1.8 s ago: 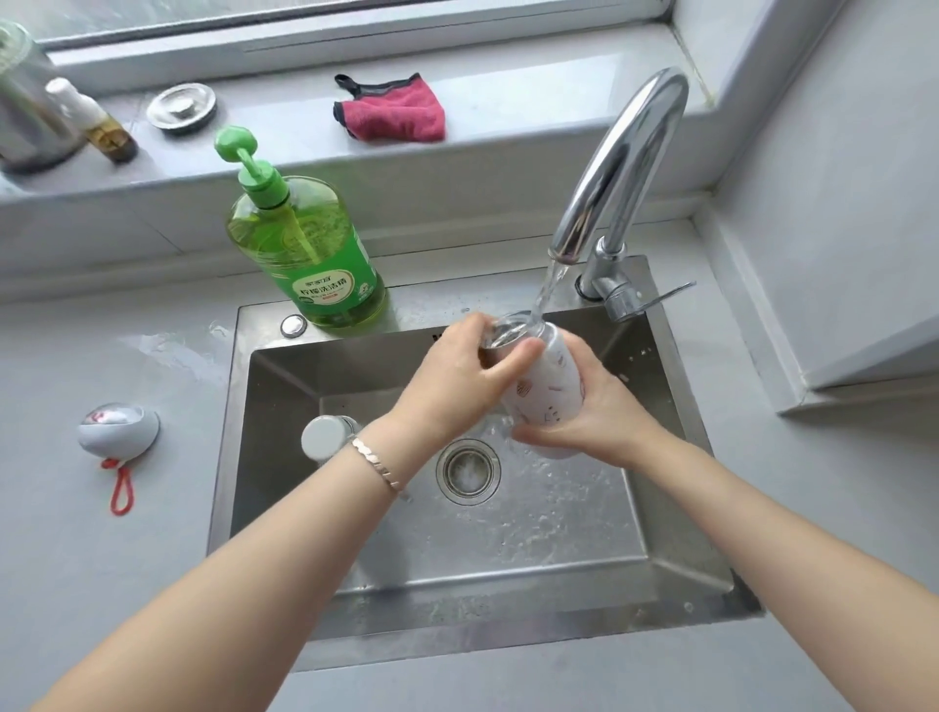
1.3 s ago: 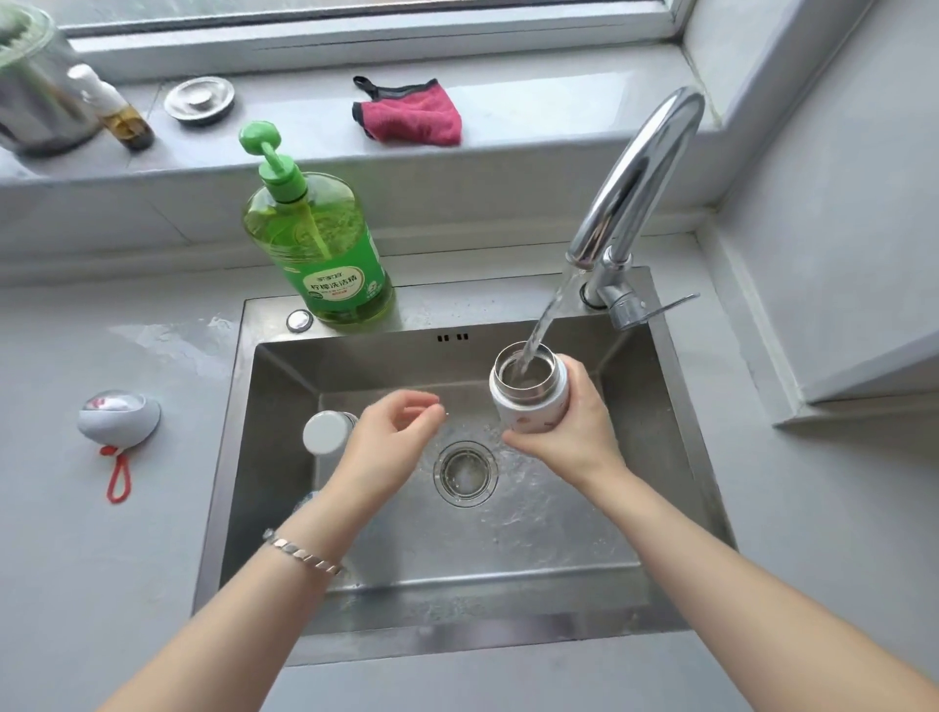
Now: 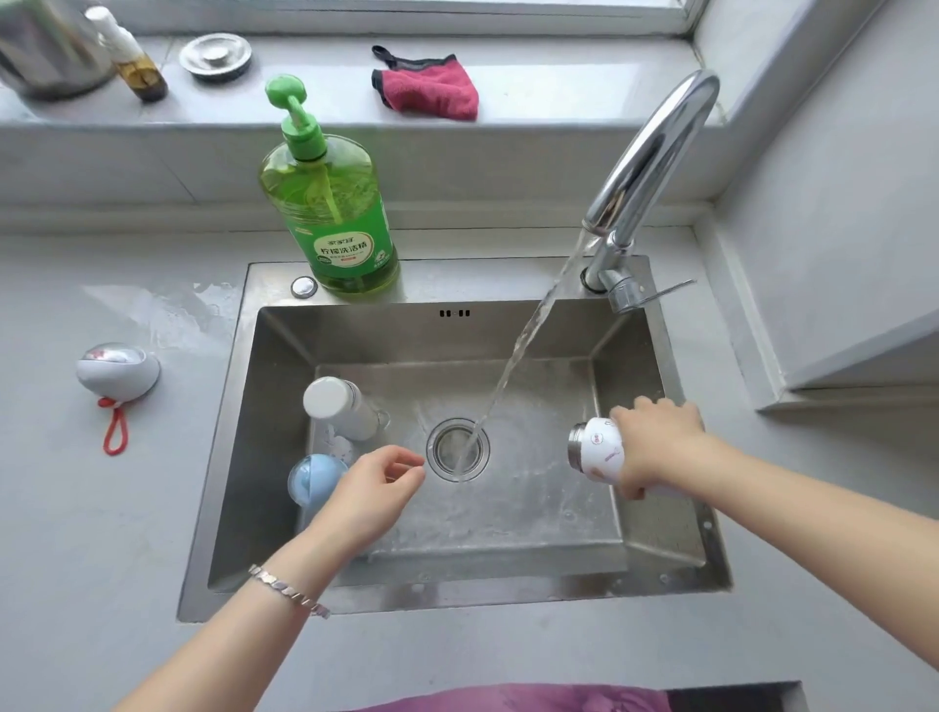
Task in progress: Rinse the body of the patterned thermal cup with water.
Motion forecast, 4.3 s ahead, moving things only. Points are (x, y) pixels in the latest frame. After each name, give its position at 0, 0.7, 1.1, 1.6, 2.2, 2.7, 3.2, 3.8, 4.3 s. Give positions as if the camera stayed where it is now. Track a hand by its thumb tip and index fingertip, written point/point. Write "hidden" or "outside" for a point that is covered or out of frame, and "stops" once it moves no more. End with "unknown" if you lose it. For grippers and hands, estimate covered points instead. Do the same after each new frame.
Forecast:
white patterned thermal cup body: (609, 449) (521, 390) (519, 385) (541, 413) (508, 445) (564, 427) (615, 413) (529, 377) (534, 365)
left hand: (421, 468)/(427, 465) (424, 448)/(430, 444) (516, 400)/(485, 346) (527, 397)/(512, 356) (425, 368)/(462, 359) (468, 400)/(498, 404) (496, 471)/(477, 449) (565, 392)/(539, 334) (406, 416)/(407, 400)
right hand: (620, 487)/(615, 427) (492, 425)/(523, 358) (493, 428)/(520, 359) (563, 391)/(573, 363) (551, 422)/(556, 406) (583, 385)/(587, 357) (629, 370)/(634, 348) (507, 436)/(533, 347) (494, 401)/(530, 340)

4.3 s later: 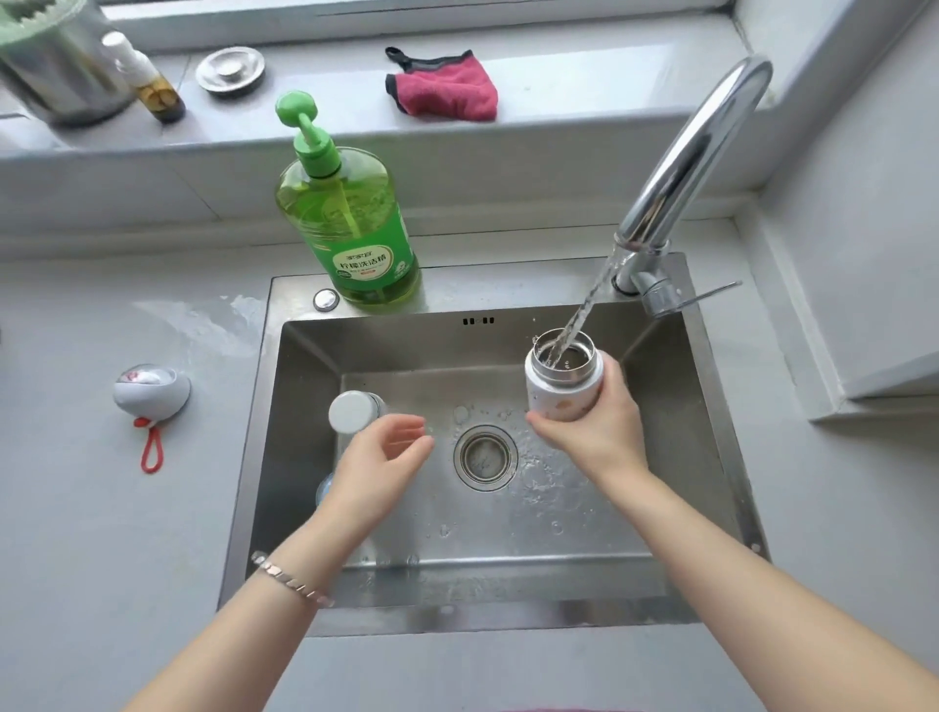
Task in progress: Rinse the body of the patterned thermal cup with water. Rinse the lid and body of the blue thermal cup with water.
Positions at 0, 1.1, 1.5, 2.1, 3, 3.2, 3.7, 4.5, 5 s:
white patterned thermal cup body: (563, 380) (531, 519) (275, 527) (92, 483) (89, 497) stops
blue lid with loop strap: (326, 489) (326, 489) (326, 489) (326, 489) (347, 494) (350, 466) (502, 386) (514, 378) (560, 354)
left hand: (430, 438)/(431, 421) (300, 589)/(302, 576) (222, 597)/(205, 506) (90, 483)/(26, 469) (354, 518)/(337, 466) (370, 484)/(344, 436) (532, 418)/(502, 353) (531, 402)/(508, 347) (590, 391)/(562, 310)
right hand: (521, 421)/(559, 356) (540, 586)/(538, 501) (208, 622)/(222, 497) (305, 551)/(304, 520) (518, 552)/(512, 536) (524, 522)/(517, 504) (526, 354)/(541, 371) (543, 355)/(530, 353) (611, 314)/(595, 352)

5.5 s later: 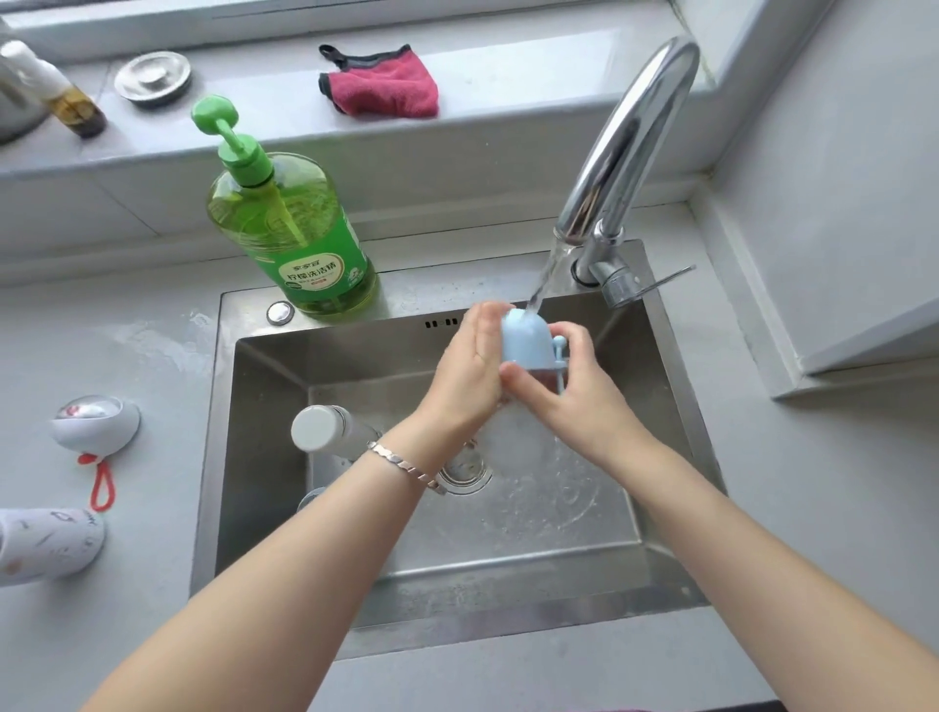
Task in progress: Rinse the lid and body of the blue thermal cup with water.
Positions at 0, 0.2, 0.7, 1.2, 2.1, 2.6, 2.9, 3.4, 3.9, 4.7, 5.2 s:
blue lid with loop strap: (527, 341) (510, 368) (525, 367) (480, 381) (486, 347) (496, 368) (516, 416) (441, 518) (156, 599) (5, 648) (21, 649)
blue thermal cup body: (311, 499) (311, 499) (311, 499) (311, 499) (311, 499) (311, 499) (311, 499) (311, 499) (311, 499) (311, 499) (332, 511)
left hand: (490, 302)/(514, 313) (484, 307)/(522, 318) (486, 335)/(515, 339) (449, 352)/(472, 357) (391, 401)/(406, 389) (353, 460)/(368, 444) (334, 483)/(346, 470) (331, 593)/(312, 541) (151, 634)/(99, 580) (81, 655)/(40, 620) (341, 527)/(320, 479)
right hand: (499, 362)/(534, 336) (505, 320)/(495, 318) (546, 332)/(511, 352) (487, 354)/(490, 355) (458, 361)/(485, 310) (507, 346)/(473, 361) (492, 422)/(504, 378) (419, 571)/(410, 460) (180, 646)/(126, 549) (324, 564)/(313, 547) (488, 547)/(477, 533)

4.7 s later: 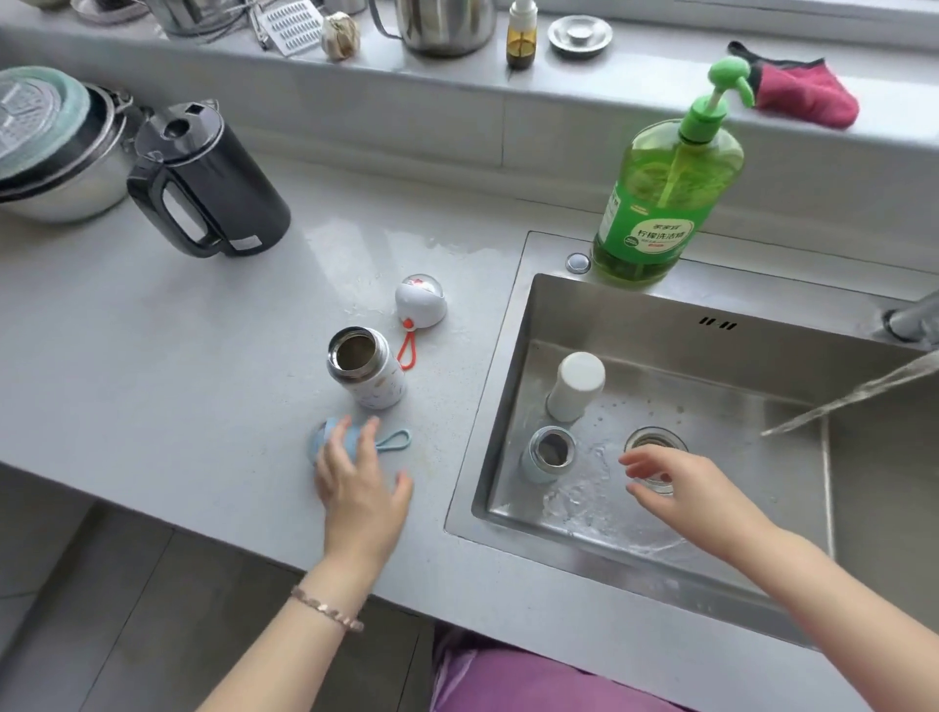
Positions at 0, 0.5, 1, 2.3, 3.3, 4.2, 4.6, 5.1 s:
blue thermal cup body: (549, 454) (551, 453) (718, 442) (750, 381) (926, 415) (851, 381) (847, 374) (814, 385)
left hand: (404, 472)/(382, 431) (577, 467)/(561, 419) (730, 422)/(713, 386) (767, 357)/(749, 361) (890, 354)/(860, 383) (726, 430)/(723, 416) (889, 377)/(851, 332) (899, 337)/(817, 305)
right hand: (628, 487)/(616, 468) (776, 540)/(761, 523) (844, 477)/(831, 456) (884, 321)/(854, 343) outside (898, 349)/(933, 315) outside/(909, 377) (866, 388)/(866, 372)

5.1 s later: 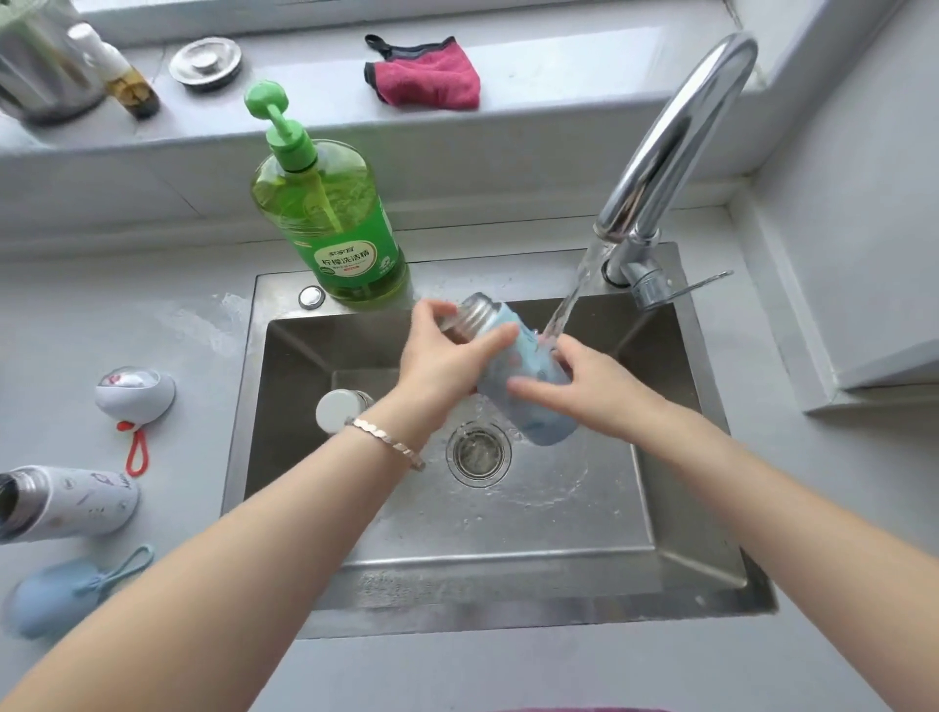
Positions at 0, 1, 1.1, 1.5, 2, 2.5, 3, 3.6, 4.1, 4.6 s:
blue thermal cup body: (516, 370) (537, 402) (554, 393) (636, 488) (634, 477) (518, 400) (521, 412) (525, 435) (546, 479) (559, 470)
left hand: (519, 324)/(462, 305) (425, 451)/(433, 437) (419, 463)/(427, 449) (413, 505)/(418, 497) (423, 498)/(429, 488) (406, 494)/(413, 486) (406, 489)/(413, 480) (544, 428)/(500, 362) (450, 427)/(476, 412) (460, 438)/(483, 421)
right hand: (506, 381)/(523, 357) (510, 429)/(540, 350) (522, 425)/(551, 347) (620, 525)/(616, 455) (588, 486)/(605, 428) (489, 424)/(531, 351) (495, 428)/(534, 359) (507, 483)/(526, 390) (596, 458)/(587, 418) (598, 439)/(613, 387)

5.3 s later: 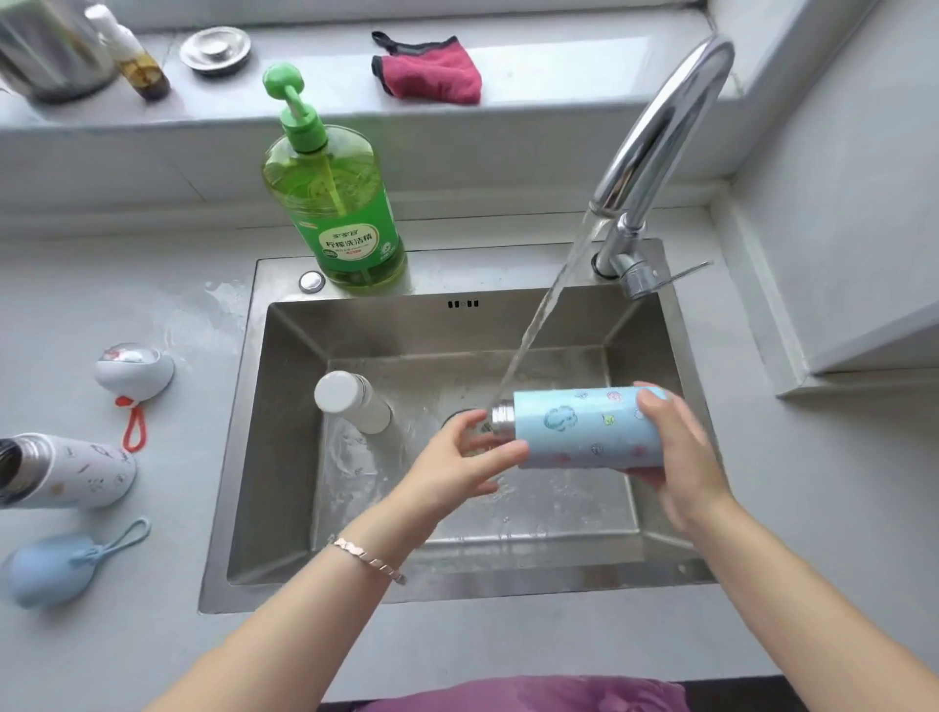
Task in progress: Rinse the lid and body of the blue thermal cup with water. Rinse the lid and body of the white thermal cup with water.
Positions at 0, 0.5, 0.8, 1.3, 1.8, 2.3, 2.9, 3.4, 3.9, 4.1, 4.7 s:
blue thermal cup body: (580, 429) (535, 369) (525, 381) (538, 378) (550, 391) (611, 471) (536, 521) (198, 519) (129, 467) (116, 471) (116, 471)
left hand: (528, 445)/(499, 415) (554, 395)/(532, 324) (495, 396)/(470, 347) (408, 448)/(413, 439) (403, 455)/(410, 445) (383, 506)/(388, 498) (353, 539)/(350, 514) (175, 546)/(97, 501) (135, 476)/(45, 433) (197, 479)/(182, 429) (358, 395)/(339, 368)
right hand: (632, 396)/(616, 387) (494, 417)/(531, 342) (488, 404)/(525, 348) (500, 396)/(538, 344) (517, 408)/(544, 353) (586, 515)/(582, 449) (489, 565)/(495, 495) (192, 596)/(189, 476) (302, 537)/(305, 489) (342, 527)/(344, 494) (503, 520)/(498, 501)

